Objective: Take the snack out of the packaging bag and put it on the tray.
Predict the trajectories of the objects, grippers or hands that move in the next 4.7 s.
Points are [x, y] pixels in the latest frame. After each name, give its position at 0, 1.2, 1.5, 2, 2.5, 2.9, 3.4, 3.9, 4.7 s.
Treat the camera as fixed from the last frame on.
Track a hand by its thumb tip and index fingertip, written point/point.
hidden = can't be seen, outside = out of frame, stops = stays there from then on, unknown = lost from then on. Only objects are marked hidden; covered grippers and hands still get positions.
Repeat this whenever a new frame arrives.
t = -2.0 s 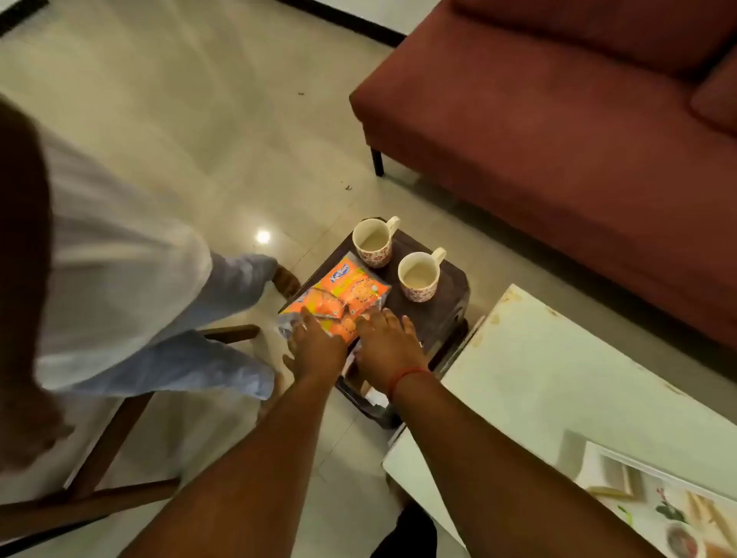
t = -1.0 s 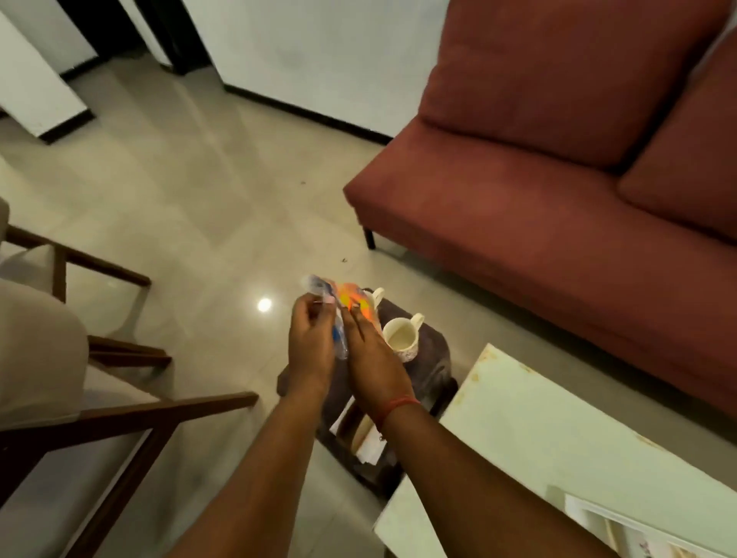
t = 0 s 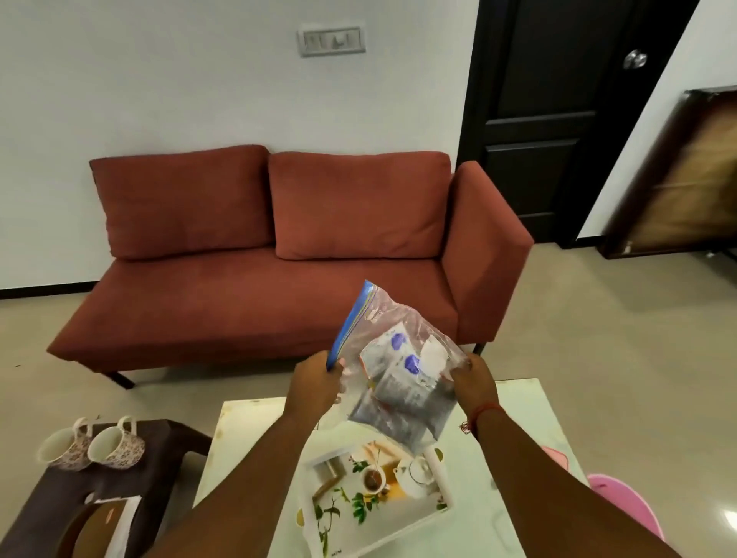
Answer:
clear zip bag with blue seal: [397, 368] [327, 385] [356, 383] [373, 380] [357, 395] [348, 412] [367, 406] [367, 422] [277, 500]
left hand: [340, 360]/[340, 368] [339, 388]/[329, 404] [352, 381]/[365, 386] [367, 388]/[377, 390] [347, 391]/[356, 397] [283, 385]/[290, 390] [318, 373]/[324, 373] [310, 407]/[314, 406] [224, 504]/[228, 506]
right hand: [450, 371]/[450, 364] [331, 403]/[336, 392] [363, 396]/[356, 396] [383, 397]/[373, 402] [363, 397]/[356, 401] [422, 392]/[418, 393] [371, 415]/[369, 404] [363, 435]/[361, 432] [360, 475]/[363, 464]

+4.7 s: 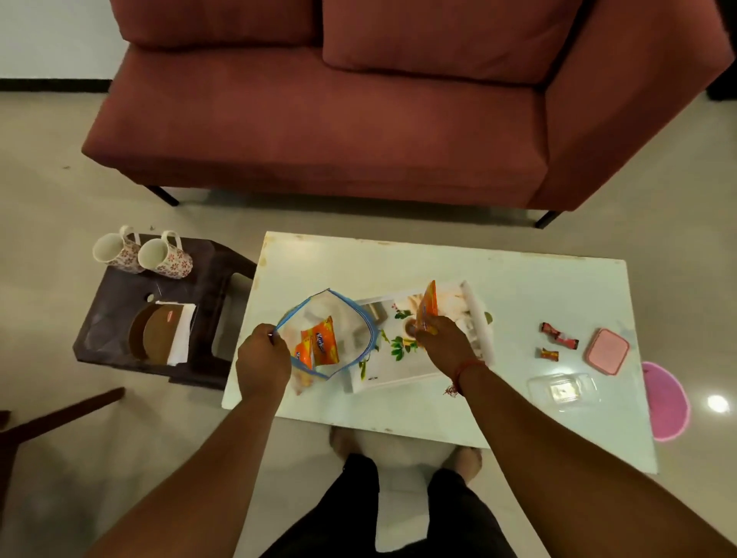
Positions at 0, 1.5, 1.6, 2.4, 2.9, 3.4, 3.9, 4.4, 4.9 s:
clear zip bag with blue seal: [326, 337] [478, 328] [460, 317] [295, 345] [339, 343] [490, 330] [439, 329] [315, 326] [270, 327]
orange Kurkure snack packet: [427, 306] [421, 350] stops
orange Kurkure snack packet: hidden hidden [425, 313] [399, 337] [378, 366] stops
orange Kurkure snack packet: hidden hidden hidden [293, 354] [327, 350] [441, 316] [419, 313] [409, 301] [384, 324]
left hand: [273, 333]/[277, 335] [414, 292]/[414, 283] [397, 293]/[395, 285] [241, 330]/[242, 330] [285, 321]/[289, 317] [428, 281]/[432, 275] [391, 288]/[386, 282] [253, 312]/[260, 311] [220, 314]/[221, 320]
right hand: [416, 331]/[419, 320] [433, 333]/[435, 326] [430, 324]/[429, 314] [400, 352]/[404, 335] [422, 336]/[414, 327] [453, 332]/[449, 320] [433, 293]/[431, 298] [447, 289]/[441, 292] [399, 320]/[392, 314]

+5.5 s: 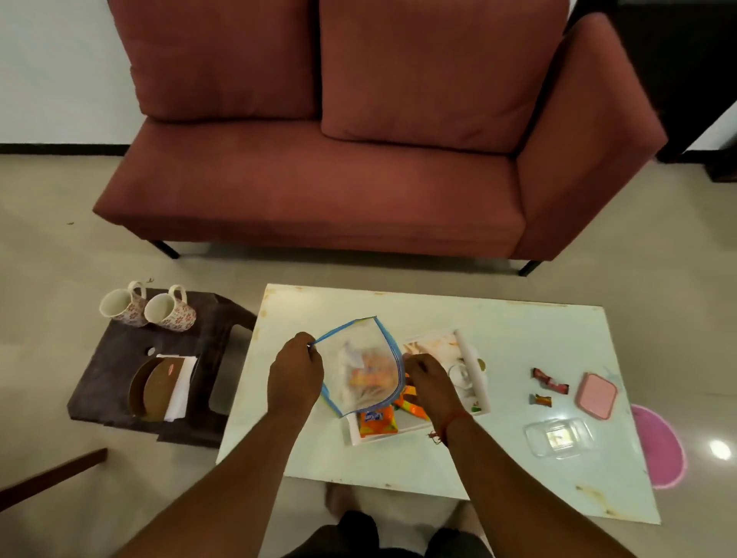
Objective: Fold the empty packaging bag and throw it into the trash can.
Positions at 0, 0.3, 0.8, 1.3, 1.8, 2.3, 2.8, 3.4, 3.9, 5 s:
clear zip bag with blue seal: [358, 368] [431, 340] [500, 281] [464, 311] [453, 306] [516, 301] [518, 281] [533, 246] [536, 260] [591, 309]
left hand: [310, 347]/[314, 348] [412, 322]/[411, 324] [494, 335]/[499, 309] [422, 299]/[422, 297] [393, 284]/[403, 286] [451, 262]/[445, 257] [466, 269]/[471, 246] [530, 207]/[447, 154] [525, 246]/[524, 231] [584, 307]/[613, 294]
right hand: [401, 356]/[399, 368] [471, 339]/[463, 336] [520, 300]/[509, 287] [509, 270]/[493, 257] [567, 292]/[576, 261] [634, 281]/[638, 280] [623, 285]/[620, 257] [595, 244]/[582, 242] [602, 273]/[601, 250] [686, 327]/[642, 279]

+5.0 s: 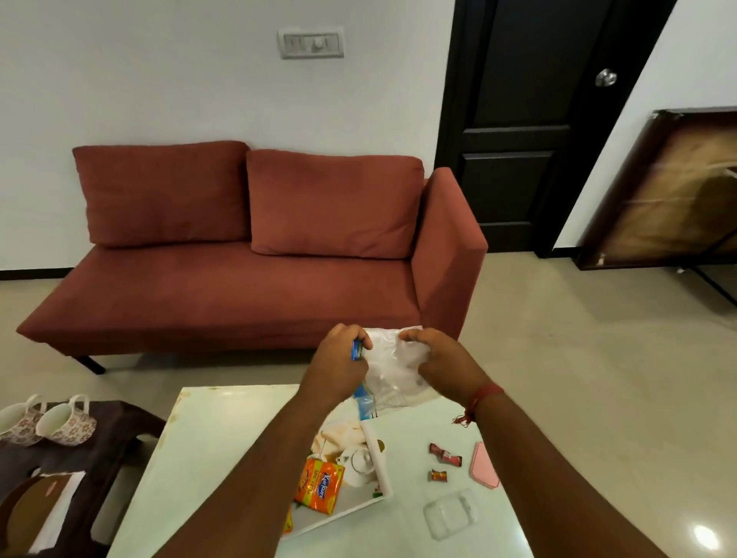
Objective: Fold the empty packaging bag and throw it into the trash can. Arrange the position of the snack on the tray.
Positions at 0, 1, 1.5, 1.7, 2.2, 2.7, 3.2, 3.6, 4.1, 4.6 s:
clear zip bag with blue seal: [393, 368] [543, 426] [562, 495] [550, 502] [541, 502] [541, 502] hidden hidden hidden hidden
left hand: [358, 363]/[369, 351] [551, 428]/[559, 408] [573, 477]/[551, 439] [552, 480]/[532, 443] [547, 483]/[519, 449] [462, 486]/[437, 443] [302, 512]/[284, 466] [282, 505]/[261, 468] [250, 496]/[248, 464] [253, 476]/[260, 474]
right hand: [429, 370]/[399, 340] [554, 408]/[549, 398] [579, 503]/[569, 483] [562, 515]/[553, 488] [545, 500]/[551, 484] [475, 479]/[495, 451] [331, 503]/[359, 456] [309, 499]/[331, 458] [279, 485]/[295, 481] [286, 459]/[287, 462]

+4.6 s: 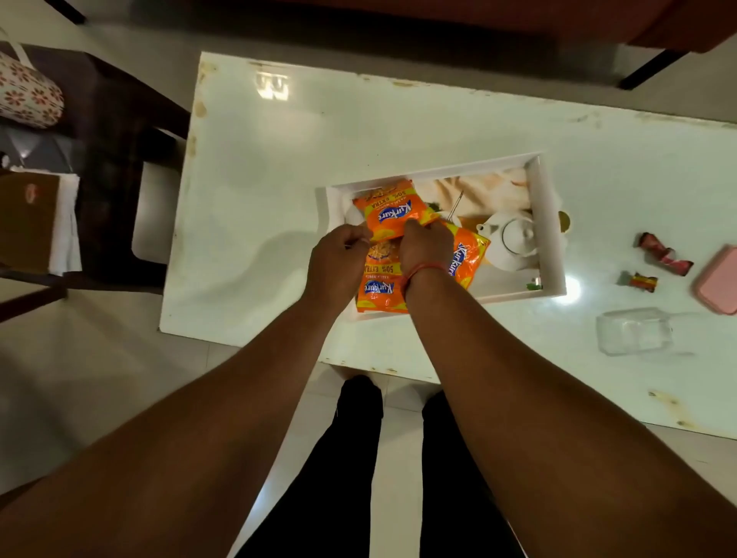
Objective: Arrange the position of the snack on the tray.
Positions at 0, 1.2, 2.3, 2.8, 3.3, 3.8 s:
orange Kurkure snack packet: [458, 254] [458, 254] [503, 255] [531, 249] [545, 248] [552, 258]
orange Kurkure snack packet: [382, 280] [382, 280] [382, 280] [382, 280] [382, 280] [388, 265]
orange Kurkure snack packet: [393, 209] [531, 177] [540, 175] stops
left hand: [361, 239]/[371, 236] [526, 192]/[521, 190] [495, 267]/[489, 251] [531, 276]/[526, 261] [475, 260]/[482, 241] [386, 248]/[384, 229]
right hand: [415, 220]/[410, 222] [589, 160]/[584, 165] [564, 245]/[556, 242] [605, 231]/[597, 226] [552, 249]/[557, 232] [415, 294]/[414, 289]

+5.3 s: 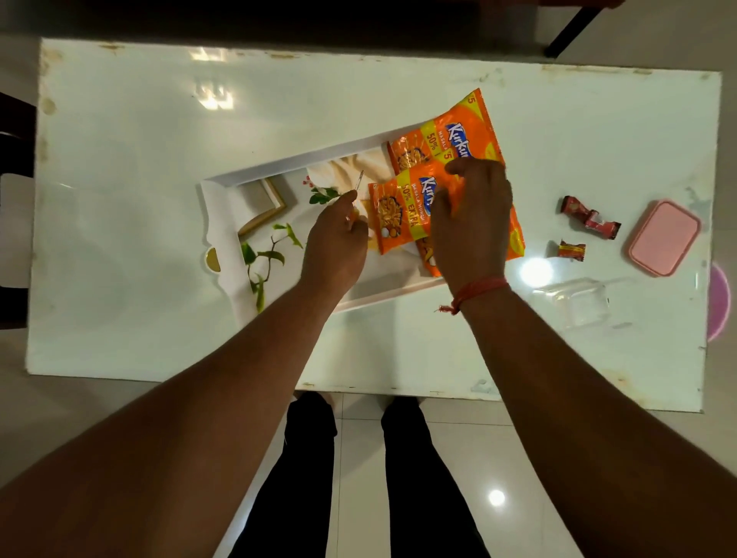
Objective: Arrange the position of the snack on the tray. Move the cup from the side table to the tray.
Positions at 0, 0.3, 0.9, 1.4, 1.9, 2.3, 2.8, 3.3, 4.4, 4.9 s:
white mug with red flower pattern: hidden hidden outside outside outside outside outside [139, 138] [341, 176] [339, 176]
white mug with red flower pattern: hidden hidden outside outside outside outside outside [209, 214] [342, 256] [342, 253]
left hand: [358, 215]/[356, 191] [272, 245]/[254, 209] [154, 285]/[124, 243] outside outside outside outside [141, 184]/[158, 127] [318, 213]/[360, 180] [328, 218]/[372, 175]
right hand: [443, 189]/[452, 170] [302, 247]/[324, 189] [194, 279]/[220, 218] outside/[7, 154] outside outside outside [175, 245]/[193, 175] [307, 271]/[348, 212] [300, 273]/[351, 210]

